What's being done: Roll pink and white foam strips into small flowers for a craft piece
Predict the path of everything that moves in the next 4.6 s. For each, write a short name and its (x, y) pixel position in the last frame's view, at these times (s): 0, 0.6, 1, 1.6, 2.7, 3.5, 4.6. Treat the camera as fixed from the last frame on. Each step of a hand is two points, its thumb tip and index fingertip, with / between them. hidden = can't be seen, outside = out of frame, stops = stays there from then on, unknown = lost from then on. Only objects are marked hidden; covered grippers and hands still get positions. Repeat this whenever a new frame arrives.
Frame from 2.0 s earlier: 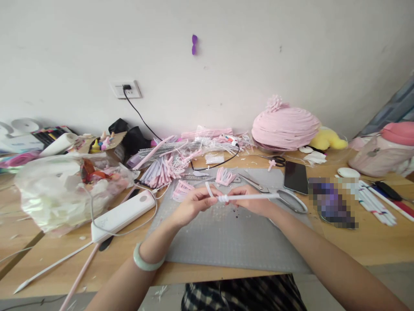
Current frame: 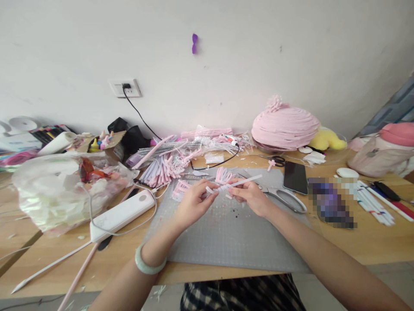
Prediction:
thin white plastic rod: (237, 183) (239, 186) (240, 186) (240, 188) (243, 195) (239, 184) (213, 209)
white fuzzy craft strip: (219, 189) (221, 191) (221, 192) (222, 191) (220, 202) (223, 192) (224, 185)
left hand: (217, 192)/(220, 190) (217, 194)/(214, 194) (220, 193)/(216, 196) (220, 193)/(215, 196) (219, 198)/(213, 206) (221, 193)/(216, 200) (228, 198)/(223, 182)
right hand: (227, 189)/(225, 187) (226, 192)/(224, 190) (225, 194)/(225, 192) (225, 195)/(225, 191) (230, 199)/(226, 204) (231, 189)/(228, 189) (234, 179)/(232, 180)

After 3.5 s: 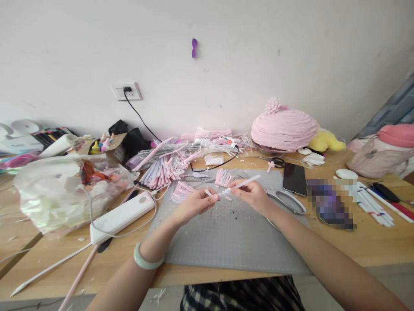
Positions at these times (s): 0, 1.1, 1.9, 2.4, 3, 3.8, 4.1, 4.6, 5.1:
thin white plastic rod: (238, 186) (212, 211) stops
left hand: (221, 195)/(216, 202) (227, 199)/(223, 183) (221, 197)/(222, 194) (217, 190)/(217, 187) (224, 200)/(224, 197) (225, 201)/(225, 199) (224, 200)/(223, 192) (216, 190)/(212, 189) (210, 185)/(213, 191)
right hand: (230, 190)/(228, 190) (234, 181)/(232, 181) (235, 180)/(233, 181) (232, 193)/(222, 191) (227, 199)/(226, 200) (224, 198)/(225, 198) (223, 197)/(225, 197) (228, 190)/(232, 191) (228, 189)/(232, 190)

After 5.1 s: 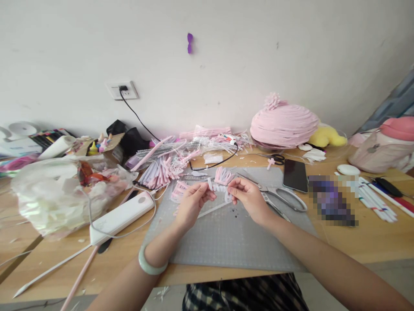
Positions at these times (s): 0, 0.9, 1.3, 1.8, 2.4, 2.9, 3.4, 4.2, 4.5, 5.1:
white fuzzy craft strip: (219, 188) (226, 196) (229, 198) (230, 195) (233, 195) (225, 200) (224, 198) (219, 195) (220, 194) (216, 199)
left hand: (208, 184)/(212, 190) (221, 193)/(221, 199) (220, 191)/(218, 200) (214, 190)/(211, 197) (208, 188)/(206, 195) (219, 200)/(222, 195) (216, 195)/(219, 196) (213, 194)/(214, 195) (214, 199)/(216, 201) (223, 201)/(226, 192)
right hand: (227, 188)/(230, 189) (221, 205)/(216, 192) (224, 202)/(226, 198) (227, 203)/(231, 198) (229, 202)/(234, 197) (222, 195)/(226, 207) (220, 198)/(217, 199) (219, 199)/(215, 200) (222, 195)/(216, 195) (221, 199)/(219, 194)

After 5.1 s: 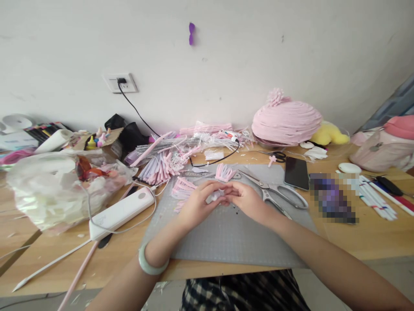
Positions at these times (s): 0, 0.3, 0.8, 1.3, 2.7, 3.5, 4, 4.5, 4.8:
white fuzzy craft strip: (217, 195) (215, 198) (220, 201) (221, 201) (223, 190) (222, 195) (220, 193) (216, 189) (217, 205)
left hand: (225, 198)/(228, 188) (224, 198)/(224, 193) (218, 206)/(224, 202) (222, 204)/(225, 204) (215, 192)/(208, 196) (226, 200)/(225, 195) (222, 190)/(220, 189) (213, 188)/(216, 186) (213, 192)/(218, 196)
right hand: (223, 196)/(220, 190) (226, 197)/(224, 194) (229, 194)/(226, 195) (228, 193)/(219, 194) (239, 189)/(230, 189) (229, 192)/(221, 193) (225, 195)/(216, 194) (226, 191)/(219, 193) (235, 180)/(226, 198)

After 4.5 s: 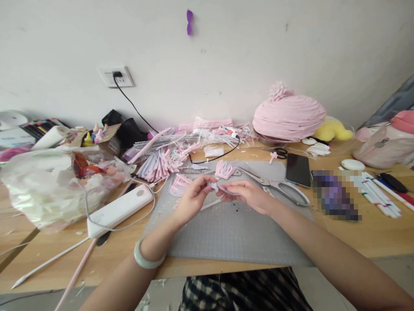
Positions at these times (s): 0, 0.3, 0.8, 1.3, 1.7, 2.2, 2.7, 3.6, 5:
white fuzzy craft strip: (215, 187) (216, 204) (222, 198) (225, 193) (225, 192) (221, 197) (216, 203) (220, 199) (217, 190)
left hand: (213, 186)/(216, 183) (212, 190)/(217, 194) (218, 192)/(220, 193) (224, 196)/(223, 194) (219, 192)/(220, 192) (222, 198)/(221, 192) (217, 197)/(219, 194) (219, 192)/(219, 193) (218, 189)/(220, 184)
right hand: (225, 188)/(219, 191) (235, 178)/(226, 196) (222, 200)/(221, 191) (222, 196)/(227, 195) (227, 190)/(222, 190) (224, 199)/(226, 204) (220, 203)/(222, 206) (219, 203)/(227, 210) (221, 200)/(221, 200)

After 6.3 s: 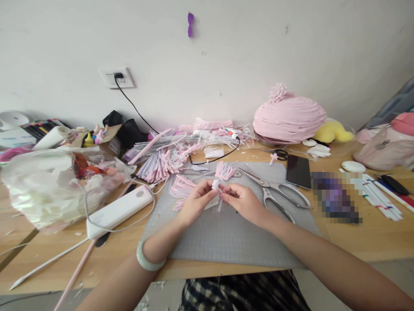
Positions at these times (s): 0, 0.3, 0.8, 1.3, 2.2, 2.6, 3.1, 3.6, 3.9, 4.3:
white fuzzy craft strip: (217, 187) (216, 189) (212, 196) (211, 184) (217, 194) (219, 199) (222, 194) (219, 186) (220, 187) (220, 192)
left hand: (220, 189)/(220, 189) (217, 186)/(217, 189) (219, 189)/(214, 190) (220, 188)/(208, 179) (225, 194)/(220, 191) (222, 192)/(216, 195) (222, 193)/(220, 192) (222, 190)/(215, 186) (219, 188)/(215, 186) (222, 193)/(217, 190)
right hand: (219, 195)/(223, 200) (222, 191)/(223, 196) (226, 190)/(225, 194) (232, 183)/(231, 188) (225, 189)/(224, 200) (218, 203)/(228, 200) (225, 188)/(227, 197) (226, 188)/(225, 193) (225, 189)/(223, 194) (224, 192)/(222, 197)

